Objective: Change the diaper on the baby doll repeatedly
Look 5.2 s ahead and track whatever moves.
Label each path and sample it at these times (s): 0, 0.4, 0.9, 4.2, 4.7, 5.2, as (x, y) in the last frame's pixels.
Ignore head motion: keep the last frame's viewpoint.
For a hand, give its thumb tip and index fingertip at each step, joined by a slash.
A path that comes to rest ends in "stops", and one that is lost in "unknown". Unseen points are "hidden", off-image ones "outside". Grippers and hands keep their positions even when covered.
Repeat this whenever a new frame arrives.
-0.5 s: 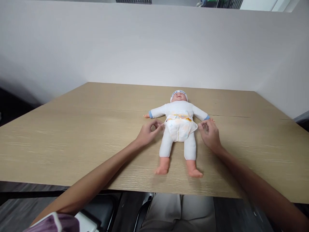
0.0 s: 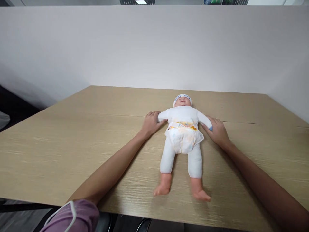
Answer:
baby doll in white outfit: (183, 126) (199, 142) outside outside outside outside
white disposable diaper: (184, 137) (208, 161) outside hidden outside outside
left hand: (166, 120)/(162, 116) (170, 132)/(163, 129) outside outside outside outside
right hand: (202, 124)/(204, 118) (214, 132)/(213, 130) outside unknown

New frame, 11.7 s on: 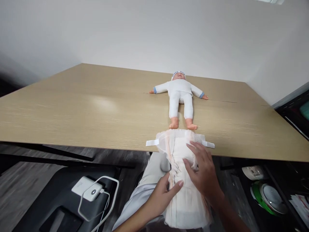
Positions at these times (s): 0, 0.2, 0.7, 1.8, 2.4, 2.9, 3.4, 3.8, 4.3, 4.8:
baby doll in white outfit: (180, 91) (180, 91) (180, 91) (174, 86) (174, 86) (177, 89) stops
white disposable diaper: (182, 173) (180, 167) (173, 151) (179, 126) (178, 118) (176, 110) (176, 110) (176, 110) (178, 106) (176, 95)
left hand: (183, 181)/(184, 170) (177, 182)/(175, 184) (168, 117)/(185, 112) (191, 87)/(195, 79) (190, 95)/(197, 86) (167, 115)/(173, 108) (157, 117)/(170, 115) (164, 115)/(169, 114) (170, 103)/(171, 105) (175, 82)/(173, 88)
right hand: (186, 159)/(186, 145) (174, 150)/(173, 133) (173, 151)/(172, 133) (169, 112)/(170, 101) unknown

